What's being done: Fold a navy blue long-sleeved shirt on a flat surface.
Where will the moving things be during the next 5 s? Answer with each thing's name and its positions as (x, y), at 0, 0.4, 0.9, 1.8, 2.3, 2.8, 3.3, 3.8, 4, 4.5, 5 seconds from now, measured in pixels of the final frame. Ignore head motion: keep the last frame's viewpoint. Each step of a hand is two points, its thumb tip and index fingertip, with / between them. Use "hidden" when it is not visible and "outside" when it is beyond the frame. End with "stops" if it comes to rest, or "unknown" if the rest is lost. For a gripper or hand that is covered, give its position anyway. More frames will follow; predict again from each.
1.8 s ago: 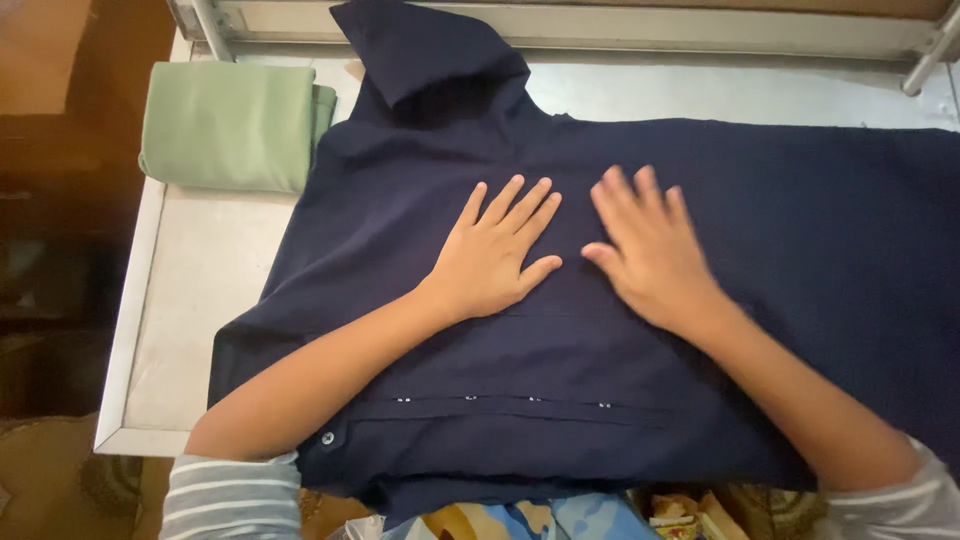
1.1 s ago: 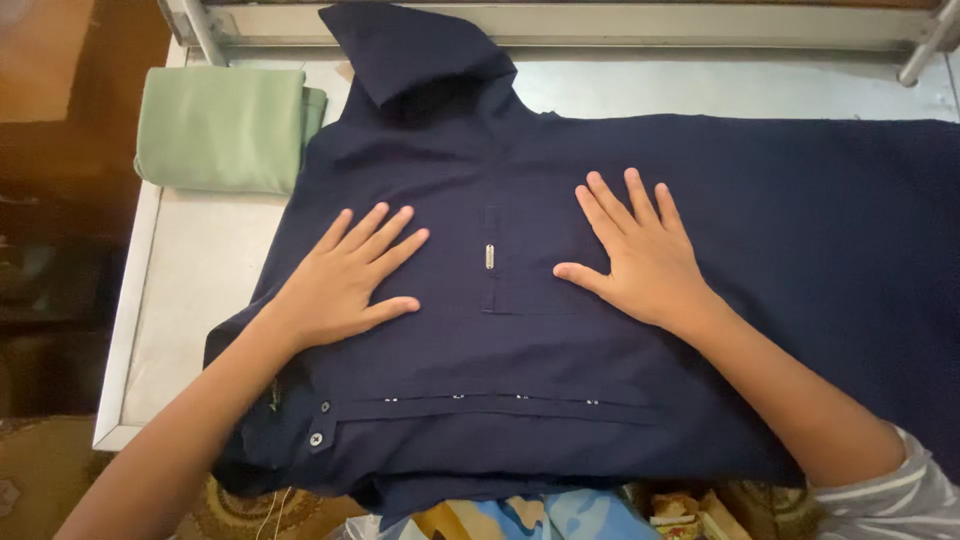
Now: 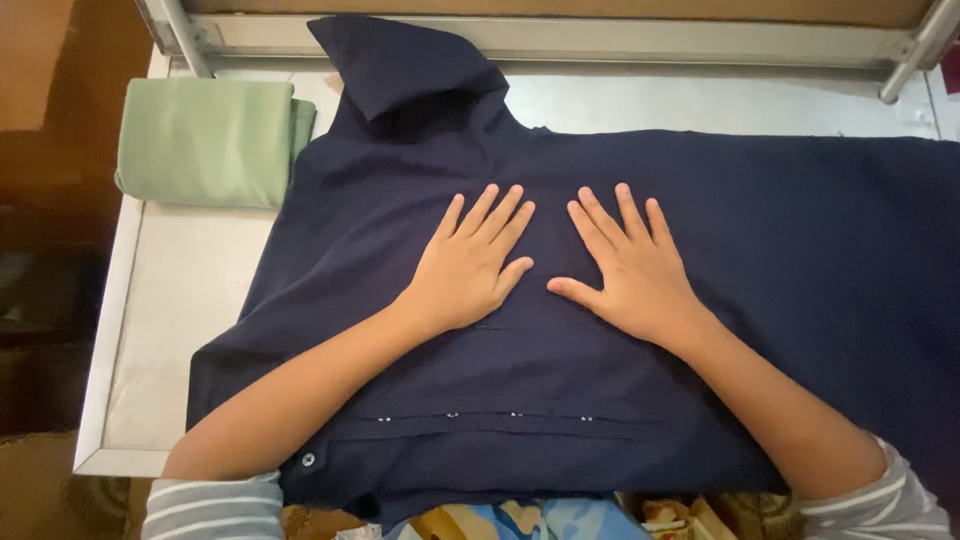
left hand: (528, 264)/(527, 205) (526, 264)/(526, 205) (526, 266)/(526, 206) (414, 303)/(406, 228) (497, 278)/(478, 200) (520, 287)/(525, 221) (521, 288)/(525, 222) (519, 286)/(524, 223) (518, 289)/(523, 224) (416, 316)/(419, 242) (402, 300)/(377, 216)
right hand: (552, 287)/(579, 204) (657, 244)/(684, 174) (605, 252)/(647, 182) (547, 314)/(572, 211) (548, 311)/(574, 211) (557, 309)/(575, 213) (746, 242)/(799, 179) (568, 281)/(584, 210) (549, 305)/(566, 221) stops

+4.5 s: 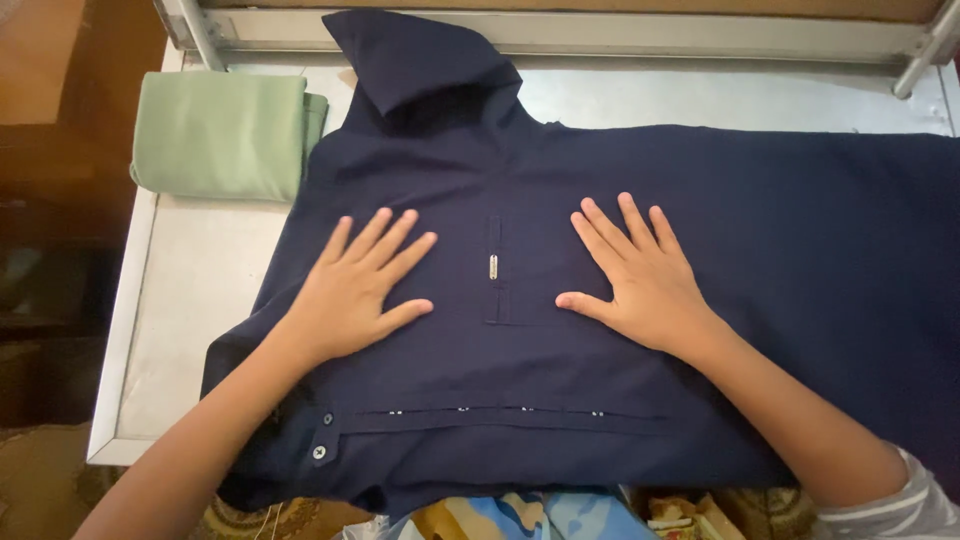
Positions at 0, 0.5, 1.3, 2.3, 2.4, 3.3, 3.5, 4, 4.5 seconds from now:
left hand: (429, 309)/(433, 236) (415, 293)/(391, 210) (529, 274)/(531, 214) (529, 276)/(531, 216) (529, 275)/(529, 215) (466, 295)/(466, 221) (441, 296)/(431, 223) (438, 292)/(418, 207) (529, 279)/(530, 213)
right hand: (560, 304)/(580, 218) (560, 305)/(580, 218) (566, 294)/(595, 204) (763, 232)/(829, 175) (703, 246)/(765, 174) (551, 332)/(575, 222) stops

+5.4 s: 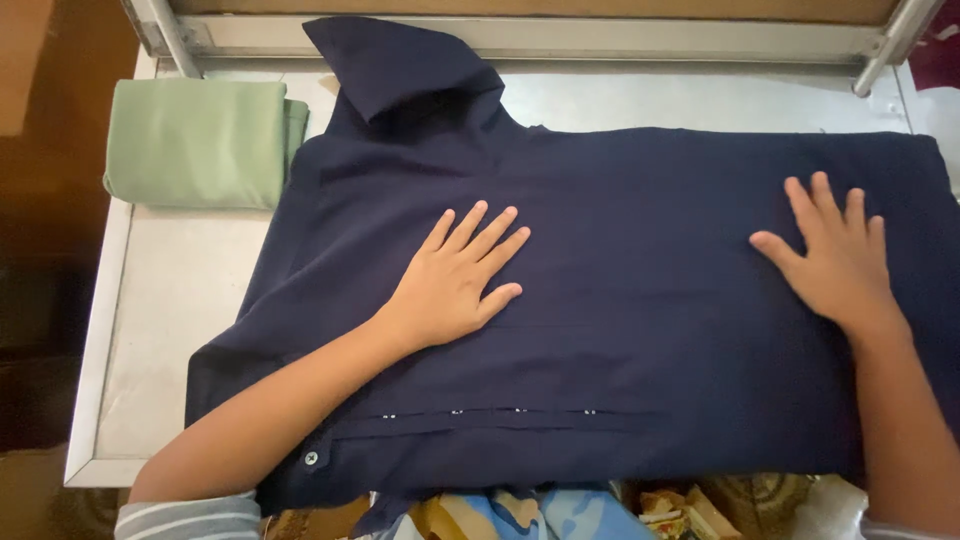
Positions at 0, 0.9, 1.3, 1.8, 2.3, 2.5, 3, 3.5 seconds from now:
left hand: (516, 292)/(524, 229) (493, 295)/(494, 223) (405, 309)/(392, 232) (495, 286)/(469, 206) (508, 285)/(505, 223) stops
right hand: (747, 243)/(789, 183) (545, 317)/(560, 223) (544, 315)/(558, 225) (546, 313)/(560, 225) (549, 312)/(560, 225) (594, 292)/(613, 207) (735, 214)/(796, 175) (538, 291)/(552, 220)

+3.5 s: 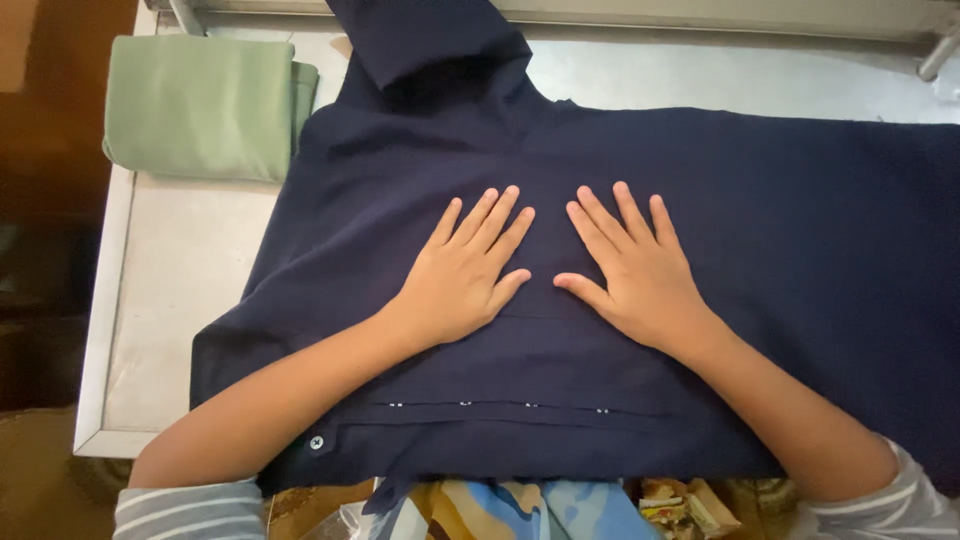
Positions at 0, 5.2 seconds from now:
navy blue long-sleeved shirt: (585, 303) (567, 330)
right hand: (558, 282)/(577, 206) (674, 364)/(619, 238)

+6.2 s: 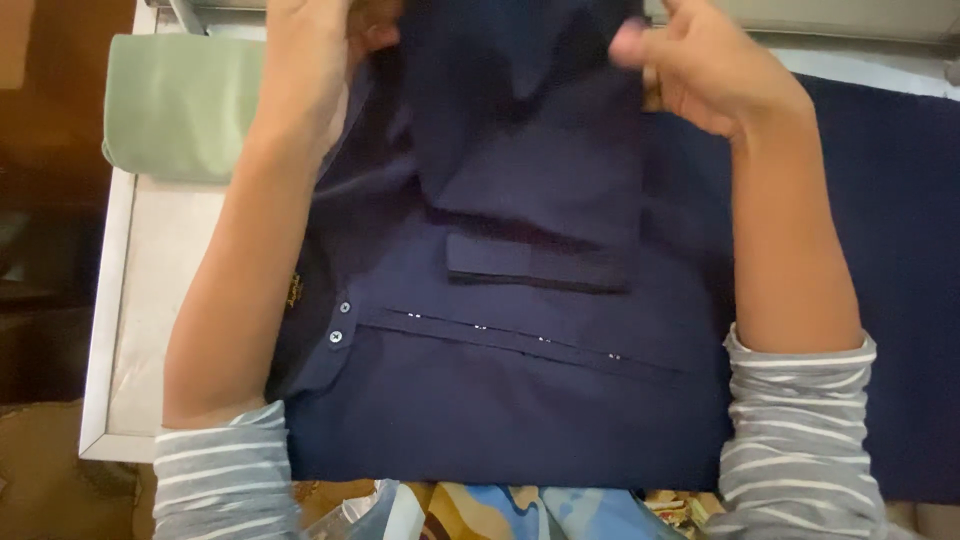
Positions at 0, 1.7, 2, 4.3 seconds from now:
right hand: (621, 44)/(625, 27) outside (748, 13)/outside unknown

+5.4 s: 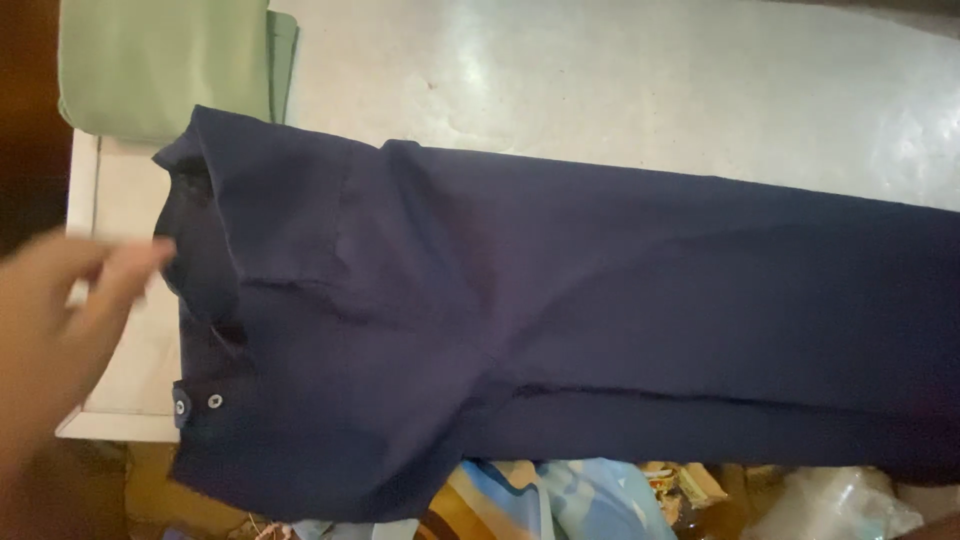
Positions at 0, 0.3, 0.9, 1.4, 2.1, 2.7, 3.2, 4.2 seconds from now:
left hand: (156, 274)/(136, 293) (250, 178)/(219, 196) (241, 186)/(197, 120) (250, 289)/(209, 299) (254, 276)/(229, 262) (309, 285)/(231, 143) (247, 262)/(174, 110) (249, 344)/(245, 293)

